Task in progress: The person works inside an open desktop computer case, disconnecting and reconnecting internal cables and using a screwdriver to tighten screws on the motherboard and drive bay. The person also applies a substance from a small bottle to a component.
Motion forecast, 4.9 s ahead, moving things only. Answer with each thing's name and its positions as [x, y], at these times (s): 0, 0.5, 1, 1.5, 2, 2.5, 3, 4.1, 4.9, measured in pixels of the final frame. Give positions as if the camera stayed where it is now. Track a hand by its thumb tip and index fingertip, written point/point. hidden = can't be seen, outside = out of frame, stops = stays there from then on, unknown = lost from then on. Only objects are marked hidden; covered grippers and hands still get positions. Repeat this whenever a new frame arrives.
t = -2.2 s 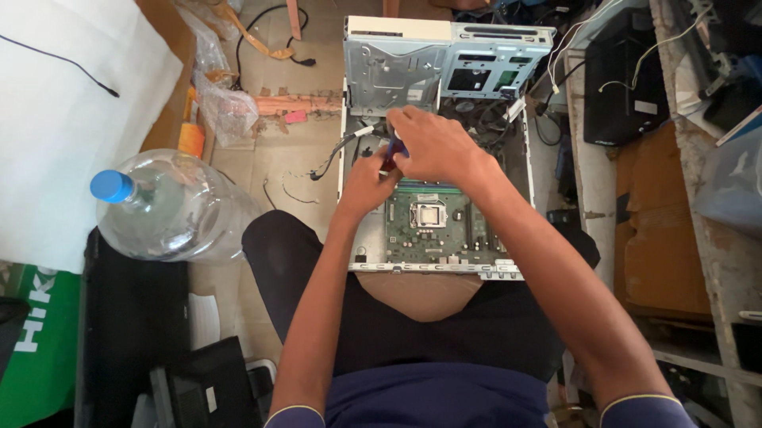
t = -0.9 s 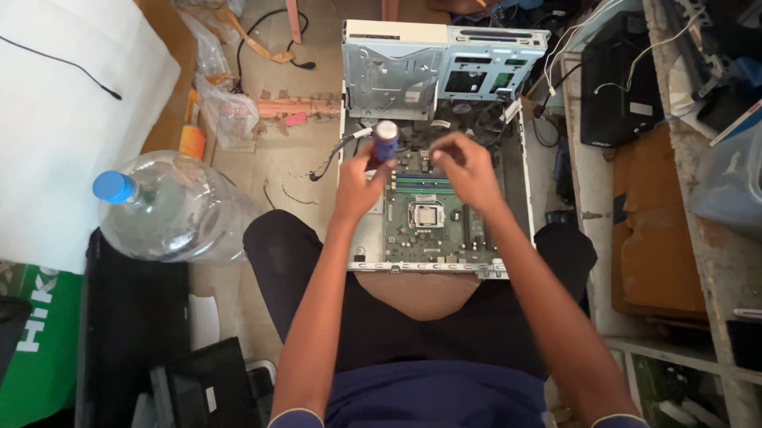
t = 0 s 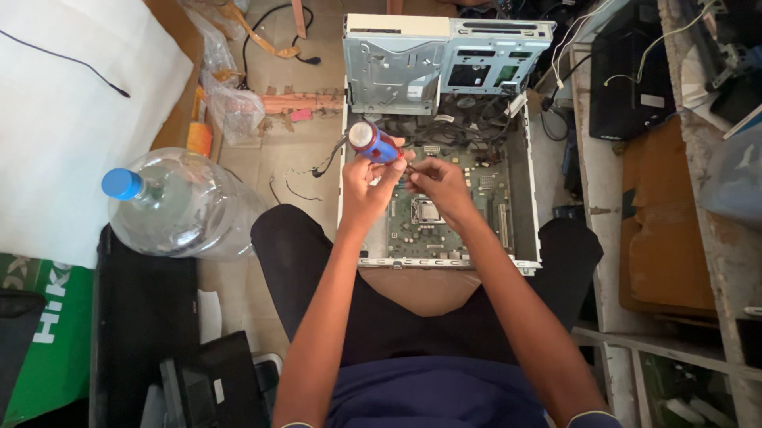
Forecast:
blue and red screwdriver: [379, 146] [361, 178] [357, 179] [361, 179] [360, 181] [370, 152] [391, 129] [374, 122] [380, 126]
left hand: [402, 162]/[400, 146] [383, 188]/[381, 174] [379, 189]/[377, 176] [380, 189]/[377, 176] [380, 190]/[377, 177] [382, 157]/[375, 142] [394, 139]/[389, 125] [387, 137]/[378, 128] [388, 139]/[379, 125]
right hand: [414, 176]/[410, 171] [627, 226]/[629, 215] [717, 254]/[728, 247] [719, 252]/[729, 250] [724, 251]/[734, 253] [728, 245]/[737, 250] [633, 223]/[646, 236] [413, 176]/[407, 162] [406, 173]/[397, 151]

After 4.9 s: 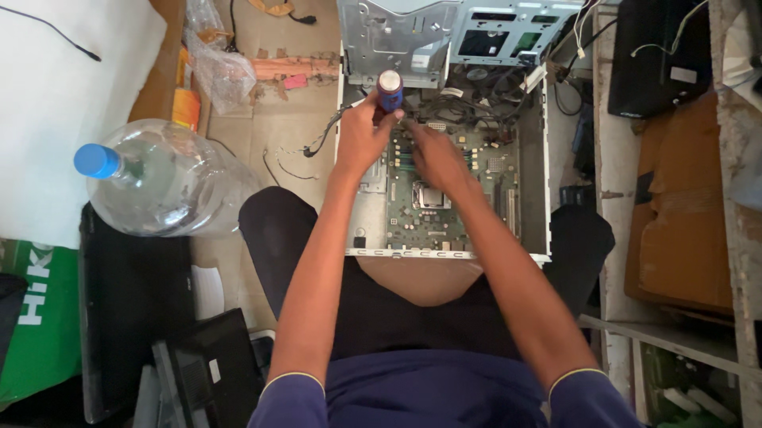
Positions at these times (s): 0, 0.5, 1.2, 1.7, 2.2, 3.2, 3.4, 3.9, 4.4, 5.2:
blue and red screwdriver: [391, 96] [386, 90] [391, 83] [384, 100] [393, 89] [403, 87] [401, 96] [418, 88] [419, 96] [408, 108]
left hand: [400, 112]/[390, 96] [398, 107]/[387, 96] [403, 106]/[388, 93] [395, 107]/[387, 94] [400, 108]/[389, 87] [407, 110]/[401, 90] [406, 110]/[401, 85] [408, 106]/[407, 80] [416, 106]/[411, 90] [420, 119]/[422, 96]
right hand: [418, 150]/[408, 125] [437, 114]/[436, 114] [439, 100]/[436, 74] [369, 73]/[396, 58] [395, 85]/[392, 58] [401, 89]/[416, 63] [392, 75]/[424, 58] [423, 87]/[428, 67] [419, 92]/[445, 91] [428, 102]/[431, 98]

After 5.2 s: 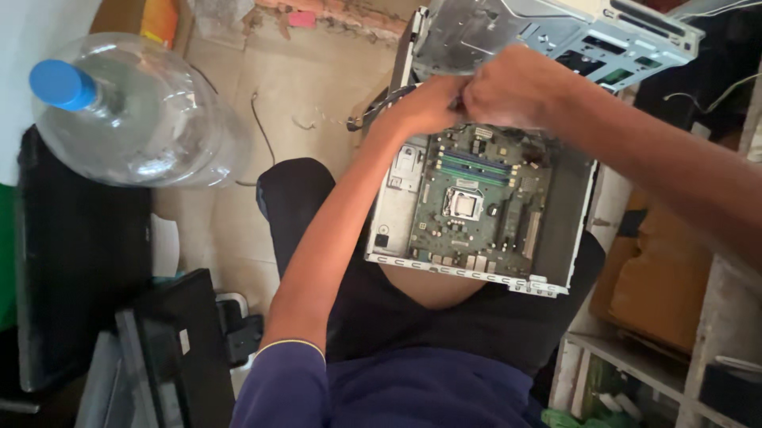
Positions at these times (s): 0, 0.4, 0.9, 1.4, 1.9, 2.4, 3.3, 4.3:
blue and red screwdriver: [462, 102] [485, 104] [477, 107] [484, 96] [500, 110] [495, 110] stops
left hand: [469, 116]/[476, 91] [476, 118]/[476, 102] [477, 127]/[472, 112] [481, 123]/[477, 110] [391, 144]/[385, 139] [410, 164]/[391, 128] [419, 169]/[392, 126] [422, 168]/[402, 131]
right hand: [491, 104]/[495, 101] [482, 101]/[502, 110] [507, 113]/[507, 99] [493, 108]/[505, 108] [488, 103]/[495, 115] [489, 112]/[501, 111] [490, 112]/[497, 119] [494, 118]/[489, 113]

